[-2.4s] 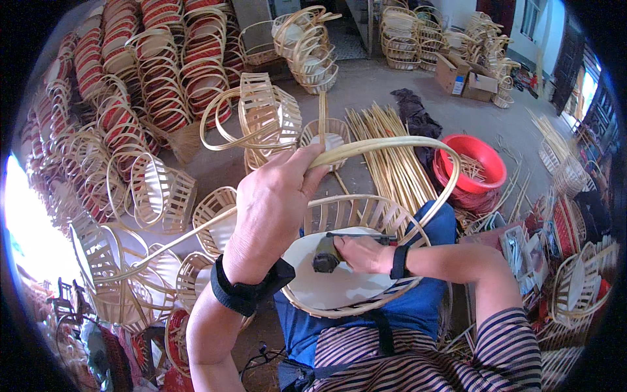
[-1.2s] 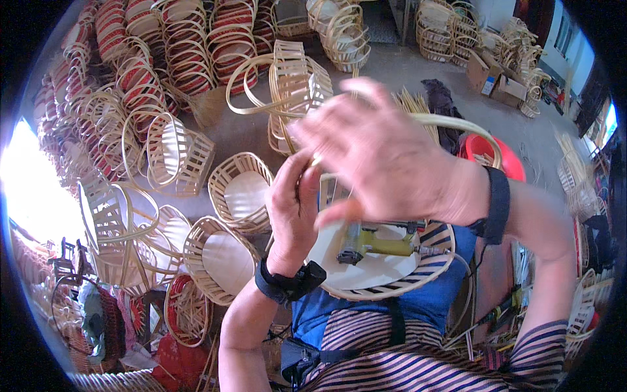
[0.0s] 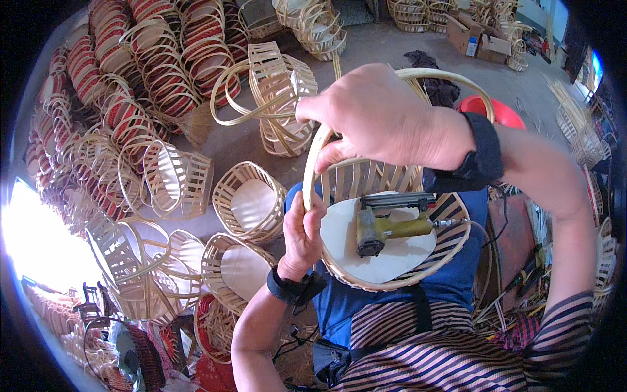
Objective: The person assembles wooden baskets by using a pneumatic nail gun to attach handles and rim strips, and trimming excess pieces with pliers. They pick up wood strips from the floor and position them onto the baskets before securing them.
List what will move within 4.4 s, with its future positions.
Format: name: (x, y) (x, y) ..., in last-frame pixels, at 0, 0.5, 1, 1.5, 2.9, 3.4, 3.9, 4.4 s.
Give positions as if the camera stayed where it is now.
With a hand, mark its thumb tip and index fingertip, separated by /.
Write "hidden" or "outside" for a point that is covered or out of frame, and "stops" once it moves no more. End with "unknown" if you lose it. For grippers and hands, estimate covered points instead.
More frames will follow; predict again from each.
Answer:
slatted wooden basket with handle: (390, 227) (388, 218) (393, 217) (392, 225) (349, 212) (323, 245) (308, 264) (304, 273)
olive pneumatic staple gun with wide magazine: (387, 225) (378, 226) (434, 179) (436, 198) (513, 249) (517, 237) stops
left hand: (320, 203)/(326, 202) (332, 192)/(334, 197) (361, 162)/(353, 169) (369, 158)/(359, 168) (305, 194)/(299, 200) (270, 234)/(268, 224) (229, 319)/(214, 294) (218, 330)/(207, 311)
right hand: (336, 155)/(328, 115) (402, 234)/(387, 210) (436, 200)/(433, 177) (440, 217)/(436, 170) (517, 242)/(514, 246) (459, 233)/(461, 222) (420, 250)/(420, 250) (432, 230)/(434, 230)

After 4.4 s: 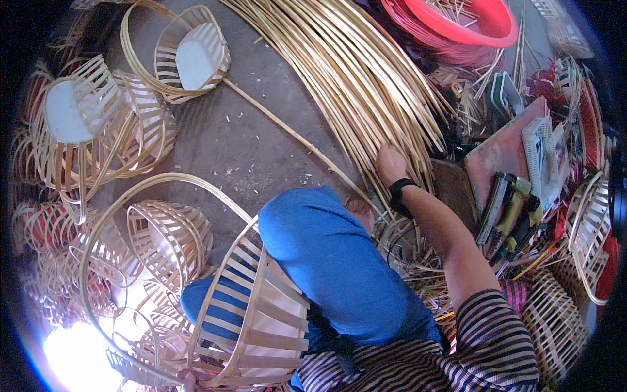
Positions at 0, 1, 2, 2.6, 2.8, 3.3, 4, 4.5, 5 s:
slatted wooden basket with handle: (253, 312) (268, 304) (293, 283) (284, 256) (283, 265) (289, 279) (289, 270) (295, 271) (287, 277)
yellow pneumatic nail gun with black cap: (527, 225) (527, 225) (527, 225) (527, 225) (527, 225) (513, 174) (462, 289) (383, 327) (389, 335)
long thin wood strip: hidden (390, 148) (187, 232) (107, 219) (115, 228) (181, 240) (209, 229) (217, 224) (210, 237)
left hand: outside (220, 313)/(205, 293) (162, 207)/(207, 182) (273, 274)/(235, 250) (276, 276)/(235, 248) (305, 279)/(251, 243) (314, 261)/(263, 226) (319, 259)/(270, 228) (314, 263)/(246, 236)
right hand: (385, 148)/(387, 146) (415, 160)/(405, 164) (322, 290)/(333, 282) (285, 289)/(288, 282) (349, 248)/(343, 252) (511, 165)/(519, 164) (462, 295)/(459, 276) (399, 311)/(388, 293) (400, 314)/(391, 305)

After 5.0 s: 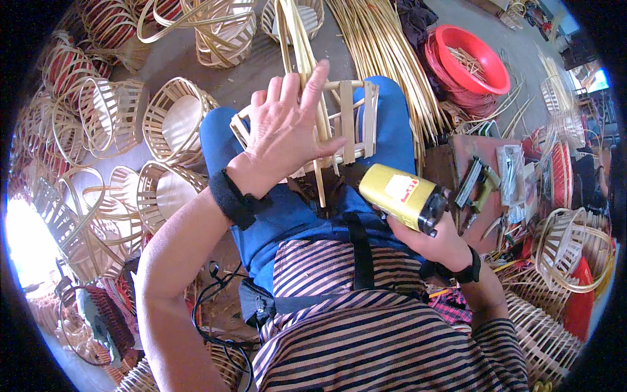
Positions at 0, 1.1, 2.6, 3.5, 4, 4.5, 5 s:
slatted wooden basket with handle: (318, 127) (321, 129) (325, 152) (281, 143) (335, 99) (359, 67) (377, 73)
olive pneumatic staple gun with wide magazine: (480, 186) (480, 186) (480, 186) (480, 186) (480, 186) (477, 175) (561, 163)
yellow pneumatic nail gun with black cap: (400, 196) (380, 194) (390, 160) (491, 218) hidden hidden hidden
long thin wood strip: (302, 54) (309, 47) (308, 31) outside outside (174, 46) (190, 60)
left hand: (342, 131)/(332, 60) (331, 57)/(321, 21) (332, 64)/(349, 82) outside outside (238, 12)/outside (282, 16)/outside
right hand: (398, 215)/(394, 194) (381, 217)/(375, 194) (387, 181)/(385, 158) (489, 212)/(504, 205) (481, 200)/(499, 195) (471, 168)/(484, 164) (462, 158)/(452, 154)

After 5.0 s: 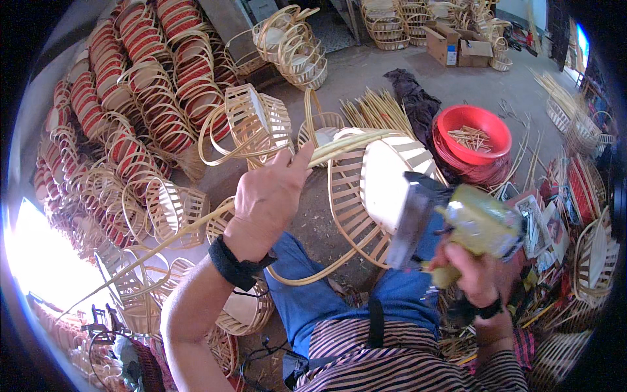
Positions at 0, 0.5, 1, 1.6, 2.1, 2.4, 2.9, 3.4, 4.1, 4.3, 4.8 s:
slatted wooden basket with handle: (380, 194) (394, 183) (391, 183) (367, 216) (364, 236) (370, 235) (365, 237) (372, 236) (337, 223) (335, 250) (331, 249)
olive pneumatic staple gun with wide magazine: (460, 223) (396, 219) (396, 216) (493, 253) (503, 235) stops
long thin wood strip: (255, 194) (262, 194) (263, 197) (276, 111) (292, 98) (264, 105) (270, 175) (293, 168) (246, 144) (263, 175) (277, 174)
left hand: (311, 163)/(314, 138) (324, 169)/(322, 147) (326, 168)/(324, 142) (342, 135)/(360, 115) (374, 149)/(374, 143) (326, 143)/(320, 128) (301, 167)/(298, 139) (340, 154)/(346, 116) (232, 160)/(224, 161) (255, 182)/(247, 170) (268, 184)/(277, 154)
right hand: (456, 239)/(450, 238) (379, 242)/(375, 219) (381, 236)/(376, 213) (503, 241)/(500, 239) (471, 165)/(471, 152) (364, 156)/(377, 156) (367, 164)/(380, 160) (350, 174)/(371, 116) (373, 118)/(389, 111) (363, 148)/(378, 143) (458, 187)/(472, 166)

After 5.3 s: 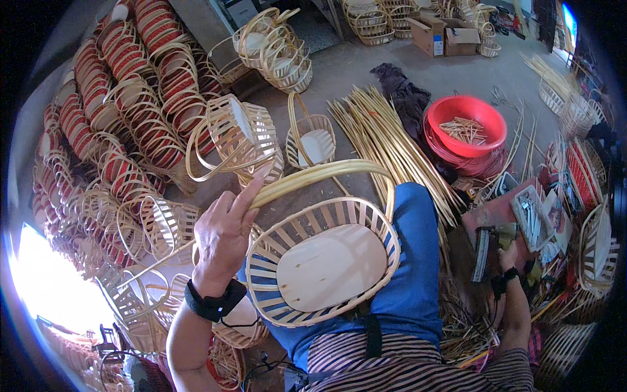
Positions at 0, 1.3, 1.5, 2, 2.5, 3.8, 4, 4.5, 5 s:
slatted wooden basket with handle: (323, 261) (316, 264) (320, 260) (310, 267) (308, 268) (319, 269) (317, 270) (323, 271) (324, 267)
olive pneumatic staple gun with wide magazine: (497, 245) (391, 213) (395, 199) (358, 232) (355, 232) (331, 272) stops
long thin wood strip: (266, 193) (275, 188) (250, 183) (274, 188) (279, 188) (253, 189) (256, 193) (276, 187) (278, 177)
left hand: (257, 203)/(263, 173) (270, 199)/(274, 166) (230, 207)/(231, 177) (273, 201)/(263, 169) (278, 198)/(269, 174) (244, 212)/(231, 189) (249, 212)/(238, 190) (277, 251)/(273, 247) (281, 237)/(270, 227)
right hand: (499, 238)/(510, 230) (393, 228)/(390, 213) (398, 214)/(392, 191) (365, 255)/(360, 244) (362, 262)/(356, 246) (256, 197)/(249, 162) (261, 198)/(248, 167) (274, 227)/(248, 178) (272, 215)/(277, 180)

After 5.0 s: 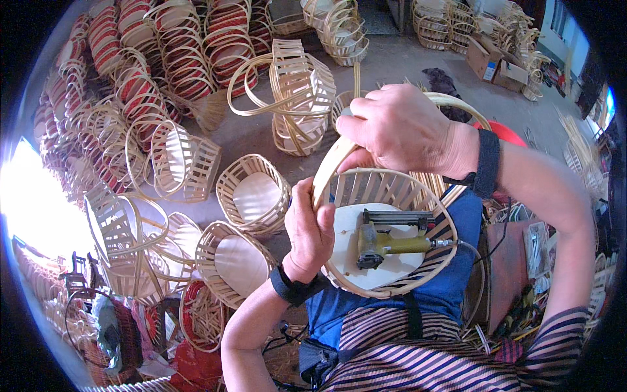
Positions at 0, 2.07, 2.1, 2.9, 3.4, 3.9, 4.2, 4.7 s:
slatted wooden basket with handle: (384, 233) (402, 232) (403, 232) (365, 221) (379, 222) (383, 228) (382, 219) (389, 219)
olive pneumatic staple gun with wide magazine: (390, 239) (454, 204) (454, 205) (502, 242) (505, 264) stops
yellow pneumatic nail gun with black cap: hidden hidden hidden hidden (515, 310) (517, 307) (532, 297) (449, 269)
long thin wood strip: (362, 125) (413, 102) (414, 103) (373, 61) (366, 127) (369, 139) (371, 136) (383, 134)
left hand: (337, 191)/(323, 178) (389, 156)/(375, 147) (388, 156)/(374, 148) (309, 181)/(304, 191) (383, 184)/(356, 187) (393, 234)/(361, 167) (398, 226)/(366, 159) (405, 222)/(377, 157)
right hand: (353, 162)/(369, 127) (449, 229)/(451, 190) (449, 229)/(451, 189) (510, 232)/(506, 232) (512, 273)/(512, 274) (517, 302)/(520, 302) (525, 294)/(528, 291) (447, 289)/(445, 273)

